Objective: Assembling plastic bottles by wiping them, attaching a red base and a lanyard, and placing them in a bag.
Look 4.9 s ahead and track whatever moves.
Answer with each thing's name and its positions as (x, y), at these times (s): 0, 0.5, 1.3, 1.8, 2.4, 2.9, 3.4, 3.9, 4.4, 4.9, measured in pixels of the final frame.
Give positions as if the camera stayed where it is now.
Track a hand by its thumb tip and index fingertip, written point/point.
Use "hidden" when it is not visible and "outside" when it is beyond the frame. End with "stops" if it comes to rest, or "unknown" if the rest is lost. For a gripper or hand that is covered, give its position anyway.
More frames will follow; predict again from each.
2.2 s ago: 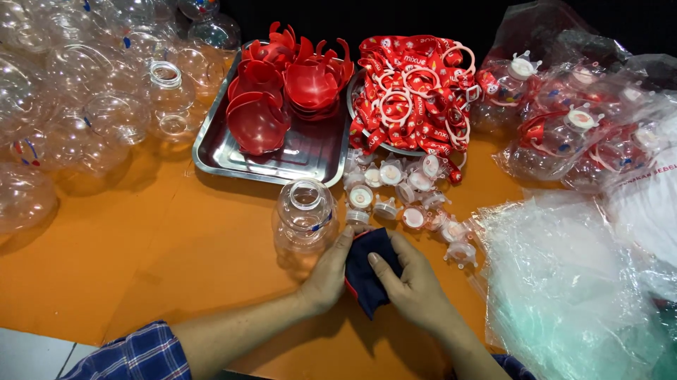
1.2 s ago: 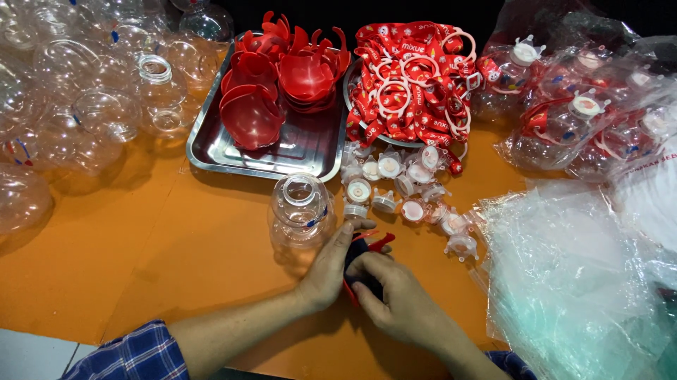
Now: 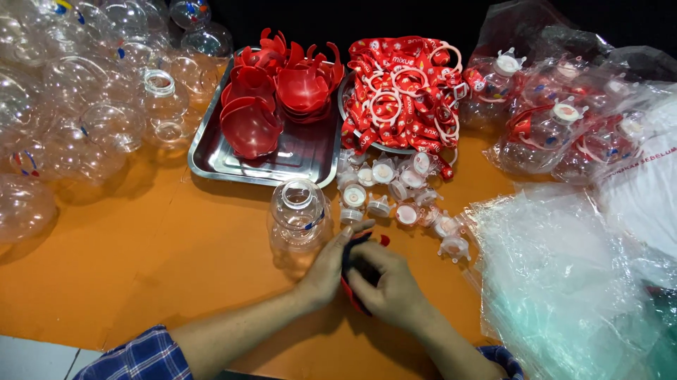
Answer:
dark blue wiping cloth: (362, 268) (378, 236) (362, 285) (371, 244) (373, 263) (369, 256) (369, 253) (377, 259) (382, 271) (364, 256)
left hand: (349, 229)/(372, 224) (347, 226)/(371, 221) (357, 231)/(377, 231) (350, 230)/(378, 231) (345, 224)/(372, 234) (352, 228)/(376, 227) (362, 235)/(377, 232) (361, 249)/(371, 228) (350, 222)/(378, 222) (344, 223)/(371, 222)
right hand: (351, 270)/(346, 268) (379, 249)/(379, 236) (363, 297)/(359, 300) (372, 248)/(373, 242) (376, 257)/(362, 238) (378, 250)/(380, 246) (376, 259)/(375, 217) (379, 256)/(374, 246) (378, 270)/(371, 246) (371, 271)/(366, 243)

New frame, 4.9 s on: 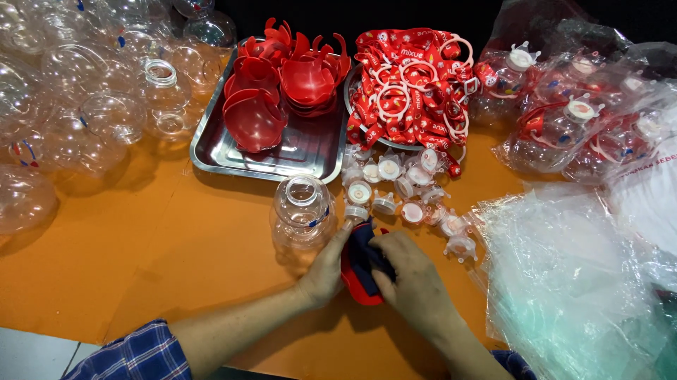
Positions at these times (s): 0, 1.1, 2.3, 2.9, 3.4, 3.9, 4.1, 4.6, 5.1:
red plastic bottle base: (359, 273) (364, 287) (366, 279) (365, 267) (361, 267) (359, 274) (358, 272) (364, 273) (366, 267)
dark blue wiping cloth: (368, 258) (366, 259) (370, 250) (360, 303) (360, 261) (362, 241) (358, 273) (371, 238) (365, 281)
left hand: (348, 223)/(376, 223) (347, 234)/(383, 229) (352, 229)/(376, 225) (349, 223)/(373, 227) (351, 218)/(375, 224) (351, 232)/(363, 231) (355, 226)/(379, 224) (350, 227)/(369, 224) (359, 230)/(379, 233)
right hand: (376, 273)/(370, 245) (368, 261)/(365, 254) (380, 276)/(376, 261) (363, 314)/(351, 304) (356, 266)/(347, 254) (356, 254)/(351, 239) (358, 290)/(351, 283) (378, 255)/(376, 253) (366, 299)/(361, 292)

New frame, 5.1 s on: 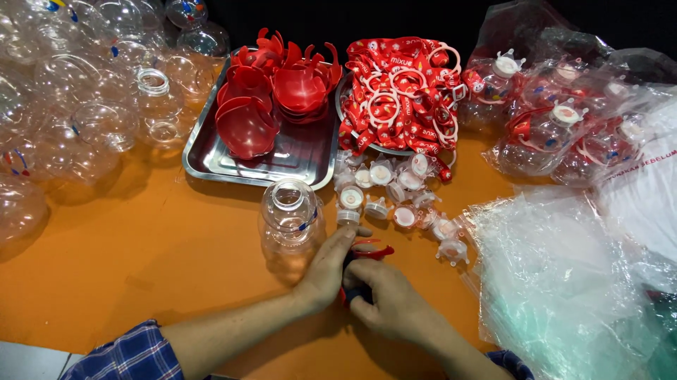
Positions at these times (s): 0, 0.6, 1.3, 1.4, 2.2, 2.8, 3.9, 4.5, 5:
dark blue wiping cloth: (358, 283) (356, 267) (356, 272) (355, 260) (359, 265) (371, 253) (356, 289) (358, 256) (357, 279)
left hand: (351, 233)/(371, 235) (349, 230)/(367, 237) (346, 230)/(364, 234) (341, 226)/(357, 229) (339, 231)/(359, 228) (346, 234)/(367, 234) stops
right hand: (359, 300)/(354, 293) (364, 284)/(362, 282) (355, 290)/(349, 286) (349, 272)/(342, 266) (348, 272)/(380, 244) (367, 249)/(369, 239) (355, 298)/(342, 291) (357, 266)/(350, 247) (354, 292)/(345, 285)

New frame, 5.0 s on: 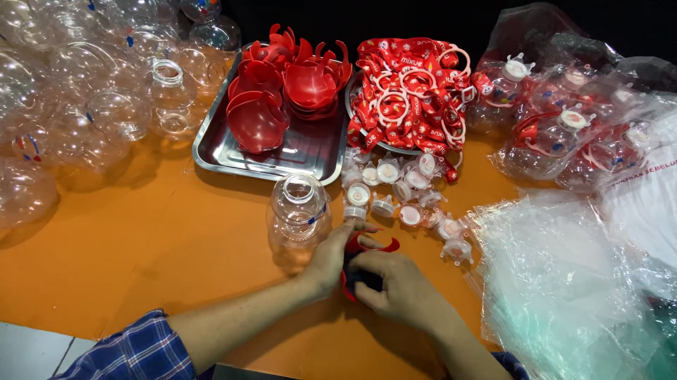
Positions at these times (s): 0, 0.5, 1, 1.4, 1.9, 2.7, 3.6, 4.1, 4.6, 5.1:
red plastic bottle base: (360, 264) (363, 270) (365, 261) (361, 279) (362, 273) (362, 267) (375, 239) (366, 243) stops
dark blue wiping cloth: (363, 274) (371, 250) (358, 306) (370, 245) (370, 249) (361, 272) (375, 246) (368, 235) (379, 235) (377, 242)
left hand: (350, 223)/(373, 229) (351, 226)/(371, 230) (350, 223)/(372, 231) (356, 223)/(380, 227) (352, 220)/(379, 228) (351, 221)/(377, 231) (369, 257)/(380, 255) (368, 259)/(374, 242) (376, 256)/(357, 272) (381, 265)/(373, 279)
right hand: (359, 287)/(351, 280) (375, 271)/(375, 249) (358, 310)/(351, 303) (373, 252)/(374, 242) (379, 270)/(377, 250) (340, 297)/(347, 268) (379, 267)/(371, 236) (371, 259)/(356, 231) (390, 250)/(382, 214) (387, 249)/(376, 222)

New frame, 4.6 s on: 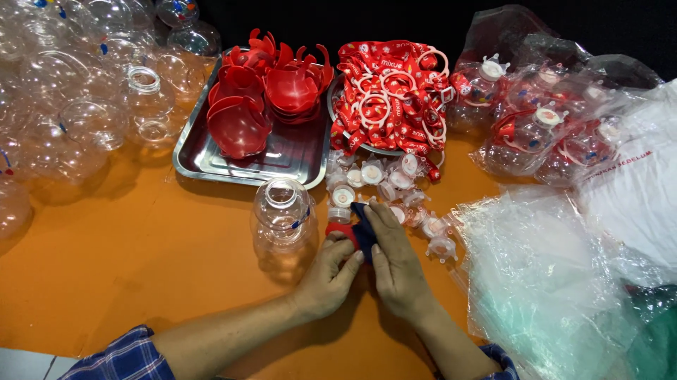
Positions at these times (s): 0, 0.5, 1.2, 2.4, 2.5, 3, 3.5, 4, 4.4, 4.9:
red plastic bottle base: (350, 236) (353, 239) (374, 247) (371, 252) (367, 246) (370, 244) (364, 242) (354, 235) (364, 230) (369, 260)
dark blue wiping cloth: (364, 232) (362, 239) (398, 234) (391, 234) (388, 237) (399, 239) (386, 225) (377, 219) (391, 220) (387, 228)
left hand: (362, 253)/(344, 271) (367, 262)/(359, 276) (372, 270)/(358, 286) (365, 249)/(372, 248) (362, 242)/(370, 233) (353, 235)/(370, 228) (362, 241)/(374, 227) (354, 234)/(367, 215) (349, 233)/(368, 214) (372, 252)/(366, 249)
right hand: (375, 247)/(366, 211) (371, 245)/(360, 220) (410, 230)/(390, 220) (399, 229)/(390, 233) (394, 236)/(392, 221) (407, 226)/(387, 241) (391, 233)/(389, 212) (361, 249)/(361, 215) (390, 234)/(395, 196) (390, 234)/(377, 220)

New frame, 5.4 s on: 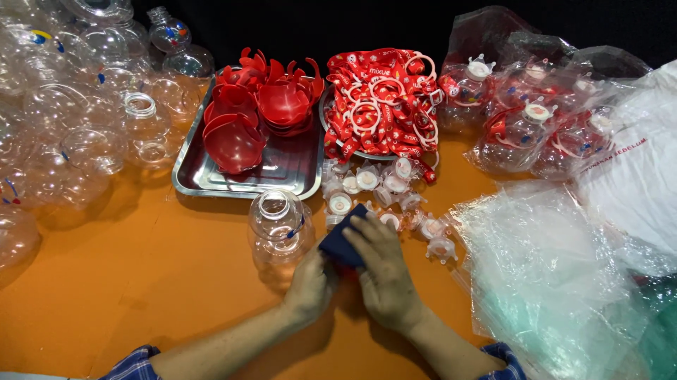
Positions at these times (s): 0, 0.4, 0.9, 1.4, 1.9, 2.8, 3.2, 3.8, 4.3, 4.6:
red plastic bottle base: (348, 264) (360, 260) (373, 275) (347, 270) (356, 258) (346, 250) (355, 254) (368, 273) (360, 269) (360, 278)
dark blue wiping cloth: (345, 239) (383, 249) (404, 229) (353, 245) (384, 239) (367, 257) (362, 275) (393, 253) (388, 243) (364, 261)
left hand: (339, 255)/(347, 236) (354, 256)/(347, 238) (381, 311)/(371, 248) (367, 286)/(348, 242) (376, 289)/(349, 236) (361, 281)/(342, 237) (367, 288)/(354, 242) (380, 307)/(357, 243) (342, 246)/(371, 243) (345, 248)/(365, 249)
right hand: (362, 267)/(346, 232) (388, 243)/(380, 256) (412, 223)/(395, 224) (357, 273)/(339, 249) (396, 233)/(379, 219) (364, 282)/(357, 253) (356, 286)/(345, 260) (395, 238)/(387, 253) (392, 258)/(393, 245) (365, 270)/(352, 260)

